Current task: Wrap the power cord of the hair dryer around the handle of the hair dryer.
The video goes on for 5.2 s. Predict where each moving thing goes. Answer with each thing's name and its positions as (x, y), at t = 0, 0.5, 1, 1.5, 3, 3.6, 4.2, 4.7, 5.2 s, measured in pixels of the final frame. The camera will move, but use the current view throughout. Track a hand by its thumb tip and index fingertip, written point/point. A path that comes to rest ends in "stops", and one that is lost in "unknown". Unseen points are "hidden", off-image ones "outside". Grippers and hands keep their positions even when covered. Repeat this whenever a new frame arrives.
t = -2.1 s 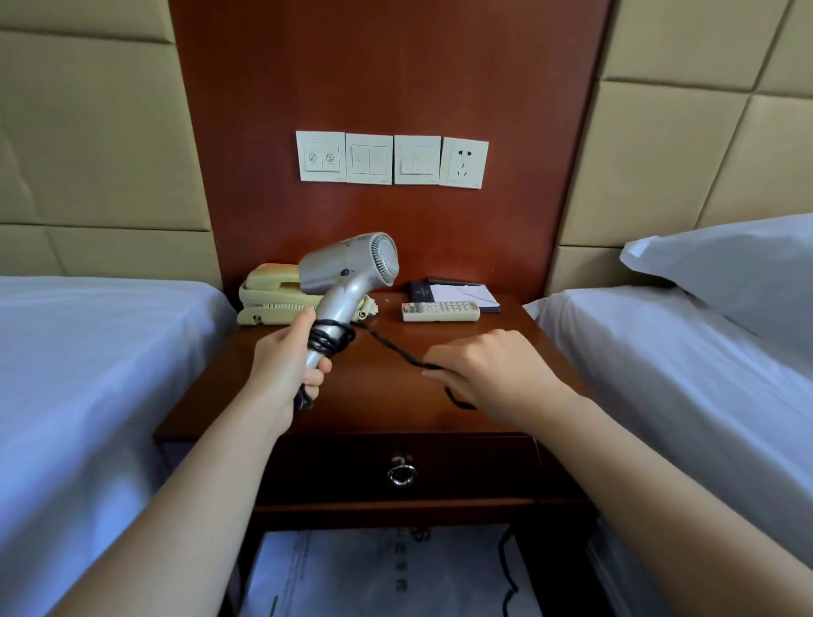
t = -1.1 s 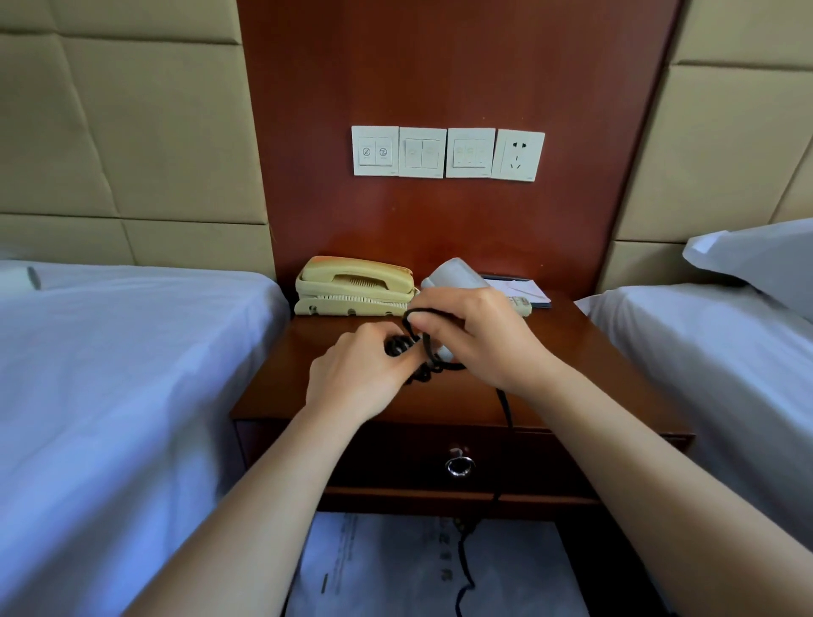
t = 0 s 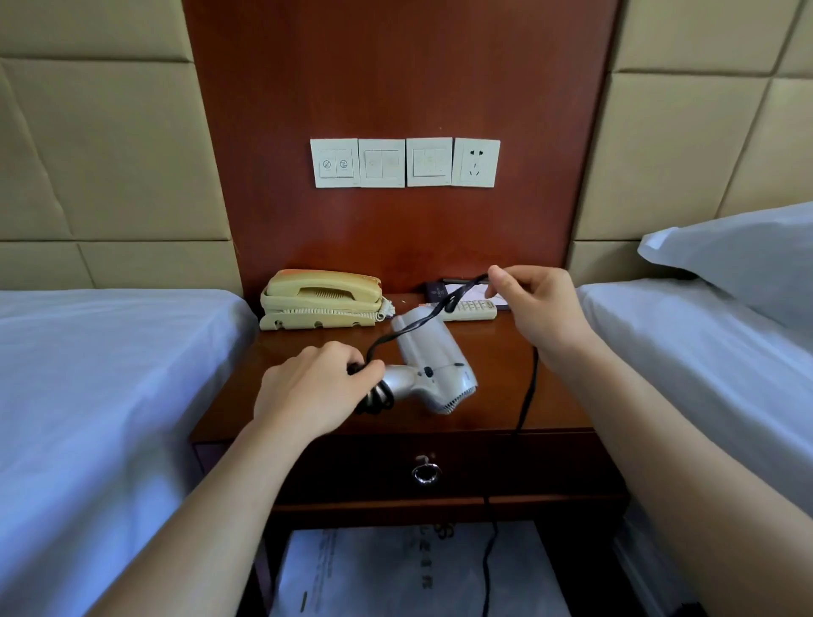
silver hair dryer with black cord: (419, 378) (452, 400) (413, 317) (390, 300) (419, 327) (452, 357) (459, 368) (463, 334) (428, 325)
left hand: (384, 352)/(359, 378) (383, 383)/(377, 398) (357, 336)/(376, 373) (360, 342)/(384, 337) (396, 338)/(391, 361) (434, 352)/(400, 363) (414, 361)/(392, 380) (418, 330)/(403, 365) (390, 326)/(380, 368)
right hand: (490, 264)/(487, 299) (533, 287)/(543, 323) (501, 356)/(512, 377) (478, 389)/(479, 409) (462, 305)/(467, 328) (434, 289)/(453, 320) (507, 274)/(516, 309) (503, 350)/(508, 367) (449, 382)/(464, 406)

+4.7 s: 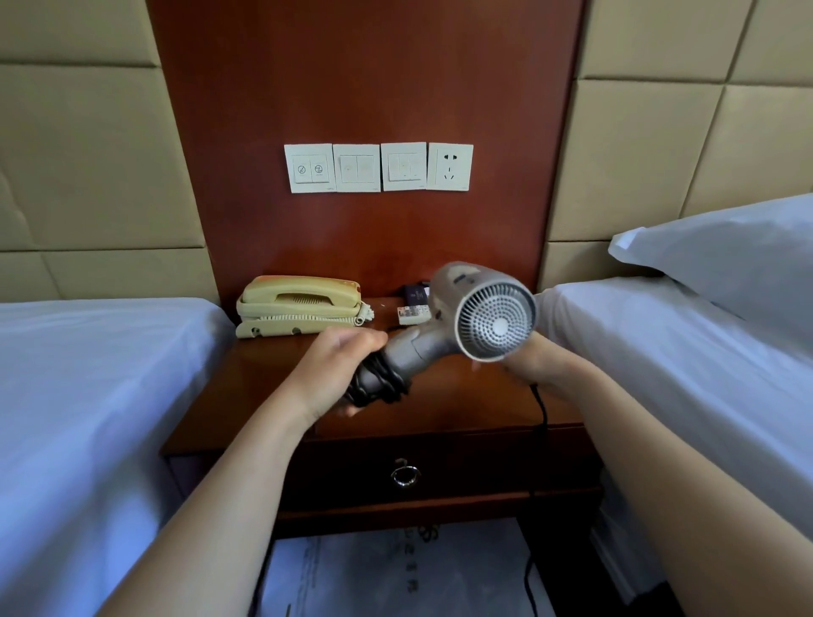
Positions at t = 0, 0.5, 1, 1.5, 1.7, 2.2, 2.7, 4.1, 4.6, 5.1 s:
silver hair dryer with black cord: (434, 337) (402, 329) (465, 397) (478, 412) (482, 410) (479, 352) (392, 299) (451, 408) (459, 408) (390, 327)
left hand: (391, 335)/(376, 369) (364, 331)/(355, 373) (462, 386)/(413, 389) (441, 376)/(426, 394) (430, 375)/(407, 402) (400, 336)/(425, 321) (355, 308)/(366, 346) (416, 374)/(381, 413) (392, 368)/(374, 408) (329, 324)/(344, 344)
right hand: (478, 351)/(482, 367) (422, 385)/(438, 408) (419, 358)/(447, 370) (460, 328)/(472, 345) (474, 325)/(501, 346) (487, 374)/(501, 369) (454, 390)/(453, 407) (440, 326)/(462, 342) (476, 329)/(487, 347) (431, 376)/(451, 410)

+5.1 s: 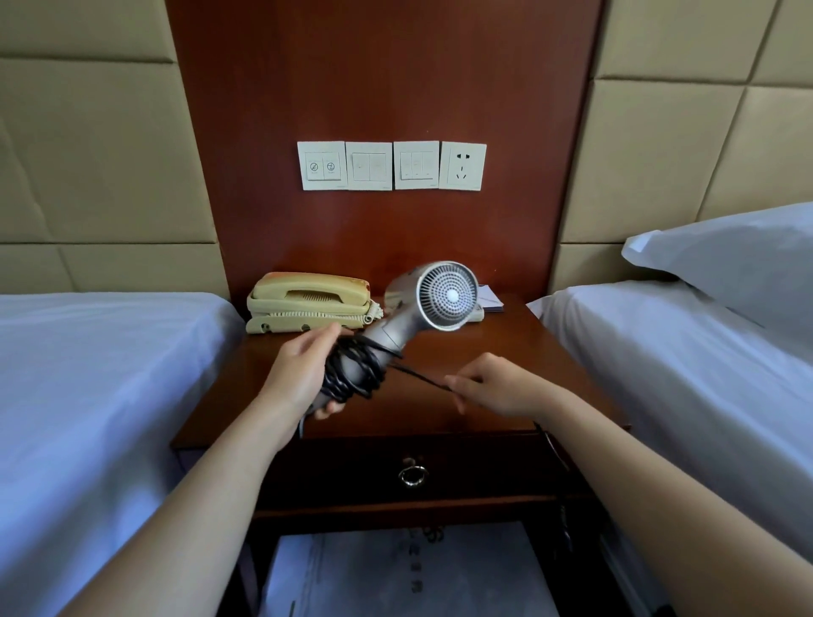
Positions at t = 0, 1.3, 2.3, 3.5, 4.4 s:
silver hair dryer with black cord: (401, 326) (460, 417) (468, 414) (466, 356) (472, 388)
left hand: (341, 321)/(355, 341) (409, 338)/(404, 400) (404, 371)/(383, 410) (386, 307)/(416, 357) (408, 347)/(397, 386)
right hand: (441, 375)/(461, 411) (395, 389)/(443, 378) (483, 365)/(481, 370) (397, 363)/(408, 361) (484, 326)/(478, 328)

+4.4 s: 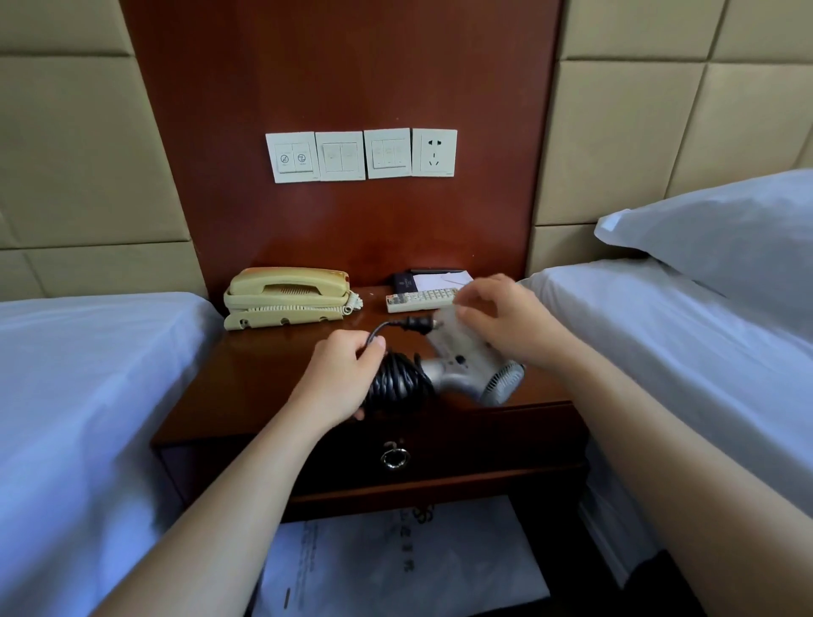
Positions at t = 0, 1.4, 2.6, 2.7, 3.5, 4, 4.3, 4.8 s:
silver hair dryer with black cord: (445, 369) (407, 341) (401, 348) (402, 348) (396, 343) (399, 342) (398, 342) (409, 347)
left hand: (381, 333)/(371, 371) (370, 356)/(372, 347) (377, 360)/(387, 367) (377, 356)/(385, 361) (376, 355)/(372, 370) (376, 356)/(380, 370) (374, 354)/(379, 369) (384, 395)/(366, 378)
right hand: (455, 308)/(449, 311) (417, 328)/(407, 318) (406, 364)/(401, 360) (407, 365)/(414, 362) (397, 350)/(402, 337) (403, 363)/(419, 366) (402, 358)/(409, 348) (459, 416)/(462, 425)

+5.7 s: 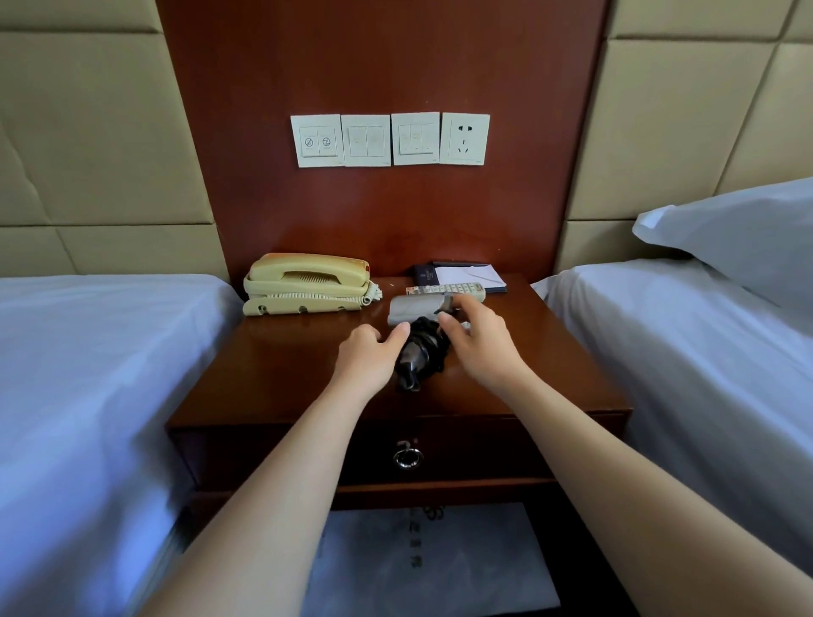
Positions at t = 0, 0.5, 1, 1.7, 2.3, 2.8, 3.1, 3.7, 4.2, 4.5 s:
silver hair dryer with black cord: (422, 329) (435, 351) (440, 355) (424, 348) (459, 369) (461, 356) (456, 352) (440, 319) (417, 302) (410, 313)
left hand: (403, 320)/(386, 341) (444, 369)/(434, 384) (454, 380)/(436, 391) (423, 385)/(415, 373) (426, 347)/(428, 359) (416, 334)/(407, 344) (417, 334)/(404, 339) (420, 304)/(415, 352) (415, 313)/(424, 353) (415, 317)/(418, 350)
right hand: (437, 311)/(440, 311) (438, 329)/(434, 322) (474, 290)/(471, 295) (476, 274)/(472, 279) (443, 289)/(449, 289) (468, 374)/(465, 394) (459, 369)/(449, 368) (434, 317)/(420, 334) (441, 311)/(443, 331) (440, 347)/(435, 347)

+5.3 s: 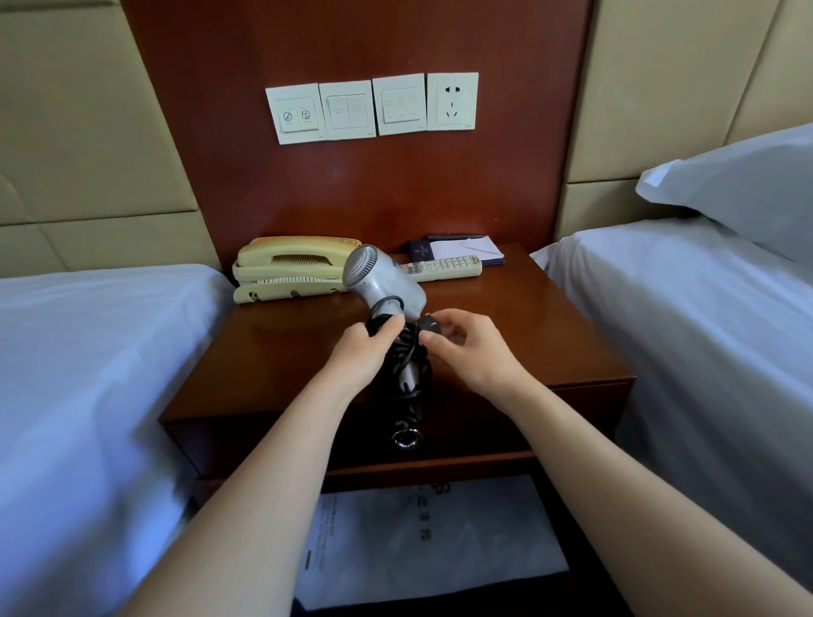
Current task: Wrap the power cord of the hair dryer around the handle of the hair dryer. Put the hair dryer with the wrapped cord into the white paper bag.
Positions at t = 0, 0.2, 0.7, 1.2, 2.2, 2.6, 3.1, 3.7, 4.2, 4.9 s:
silver hair dryer with black cord: (391, 309) (380, 320) (384, 319) (385, 318) (410, 304) (404, 302) (443, 303) (456, 303) stops
left hand: (405, 309)/(391, 338) (368, 316)/(370, 353) (347, 332)/(346, 341) (341, 314)/(343, 345) (380, 320)/(377, 344) (386, 327)/(380, 334) (437, 332)/(416, 303) (448, 354)/(427, 331) (430, 506)/(429, 519) (395, 596)/(392, 616)
right hand: (417, 333)/(419, 325) (408, 338)/(401, 324) (367, 339)/(370, 320) (375, 329)/(386, 334) (392, 318)/(401, 304) (411, 315)/(408, 299) (461, 323)/(461, 307) (489, 355)/(482, 349) (496, 514)/(496, 512) (459, 586)/(467, 597)

